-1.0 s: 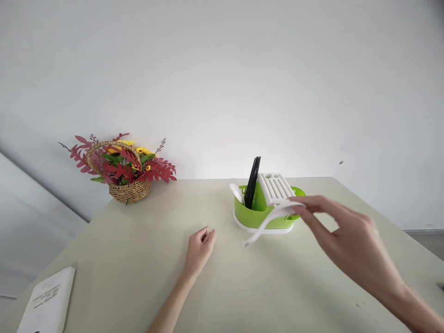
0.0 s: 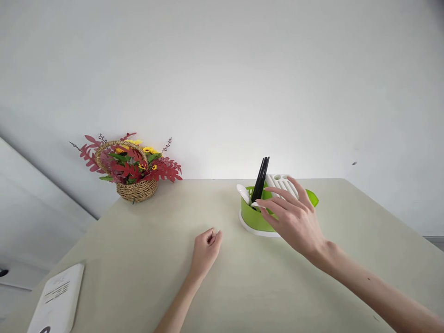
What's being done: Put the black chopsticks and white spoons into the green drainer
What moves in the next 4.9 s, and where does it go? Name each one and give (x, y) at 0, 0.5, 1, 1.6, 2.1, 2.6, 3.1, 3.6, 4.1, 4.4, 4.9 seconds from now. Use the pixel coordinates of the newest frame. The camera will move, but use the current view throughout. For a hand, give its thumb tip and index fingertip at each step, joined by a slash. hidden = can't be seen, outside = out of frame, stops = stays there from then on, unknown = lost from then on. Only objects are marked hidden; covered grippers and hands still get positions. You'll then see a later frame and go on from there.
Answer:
green drainer: (267, 213) (270, 210) (292, 206) (325, 200) (332, 195) stops
white spoon: (257, 204) (328, 194) stops
left hand: (221, 233)/(208, 243) (223, 233)/(209, 244) (222, 233)/(209, 244) (223, 235)/(210, 245) (228, 239)/(216, 249) (229, 241)/(218, 251) (231, 243)/(223, 253) stops
right hand: (266, 204)/(258, 208) (262, 210)/(267, 182) (289, 207)/(298, 175) (327, 200)/(332, 172) (285, 229)/(278, 208) (257, 235)/(254, 219) stops

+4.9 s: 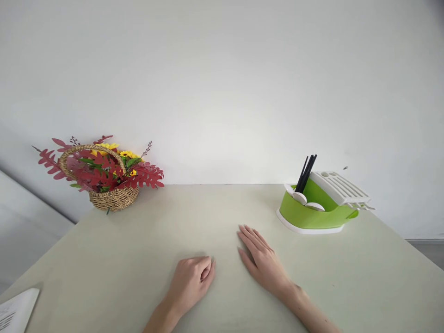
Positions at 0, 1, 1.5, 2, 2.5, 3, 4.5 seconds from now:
right hand: (241, 251)/(236, 232) (242, 250)/(236, 233) (242, 251)/(236, 233) (242, 251)/(236, 233) (241, 251)/(236, 233) (261, 239)/(256, 238) unknown

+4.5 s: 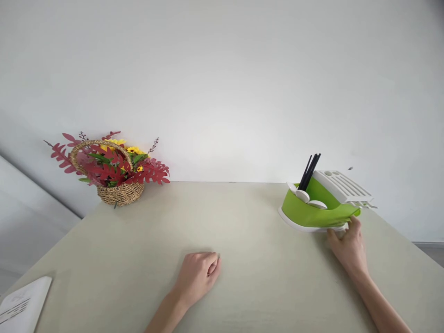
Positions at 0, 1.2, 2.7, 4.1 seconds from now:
green drainer: hidden (264, 209) (247, 220) (247, 220)
bunch of black chopsticks: (309, 173) (309, 173) (309, 173) (223, 191)
left hand: (215, 261)/(206, 272) (218, 259)/(207, 271) (208, 244)/(194, 259) (232, 160)/(229, 166)

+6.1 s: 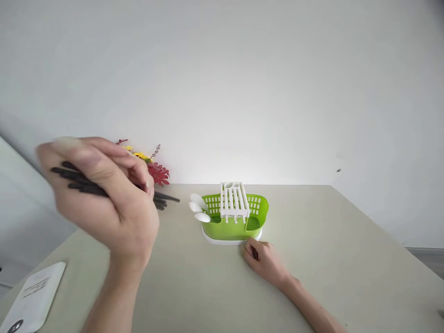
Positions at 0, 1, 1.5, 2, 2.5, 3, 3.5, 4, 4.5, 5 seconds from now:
bunch of black chopsticks: (111, 187) (142, 223) (142, 226) (107, 285) (107, 286) (107, 285) (114, 280) stops
left hand: (102, 142)/(125, 162) (146, 222)/(147, 229) (150, 223)/(147, 233) (153, 227)/(150, 234) (155, 228)/(153, 231) (156, 229)/(154, 230) (173, 233)/(169, 224) (209, 230)/(188, 198) (214, 213)/(213, 208) (213, 204)/(214, 205)

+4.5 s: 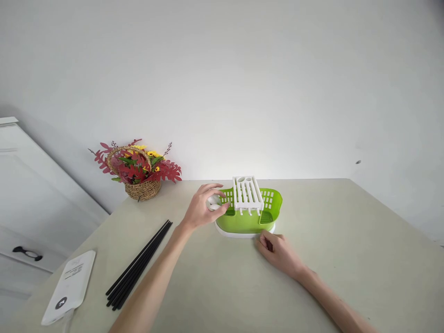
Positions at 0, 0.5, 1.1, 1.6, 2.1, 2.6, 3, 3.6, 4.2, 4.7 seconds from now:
bunch of white spoons: (213, 200) (218, 196) (221, 194) (221, 193) (219, 194) (217, 192) (216, 192) (217, 192) (222, 191) (215, 194)
left hand: (227, 204)/(226, 199) (225, 196)/(227, 196) (232, 197)/(228, 189) (231, 196)/(224, 180) (226, 192)/(225, 183) (222, 191)/(222, 187) (222, 191)/(221, 190) (224, 191)/(224, 193) (226, 188)/(228, 194) (217, 173)/(216, 186)

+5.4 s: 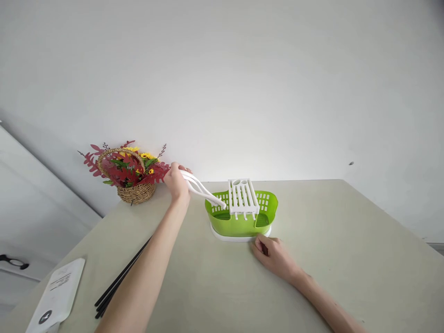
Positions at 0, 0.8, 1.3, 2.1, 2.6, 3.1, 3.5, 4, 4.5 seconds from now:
white spoon: (201, 191) (156, 257) (154, 267) (158, 273) (155, 279) (154, 280) (157, 278) (156, 274) (156, 274)
bunch of white spoons: (200, 186) (163, 249) (159, 260) (158, 267) (156, 271) (157, 269) (160, 262) (163, 259) (163, 259)
left hand: (180, 165)/(180, 171) (182, 216)/(178, 226) (184, 224)/(178, 236) (187, 226)/(184, 233) (187, 229)/(186, 231) (190, 227)/(181, 232) (182, 218)/(176, 228) (191, 199)/(193, 201) (259, 210)/(254, 187)

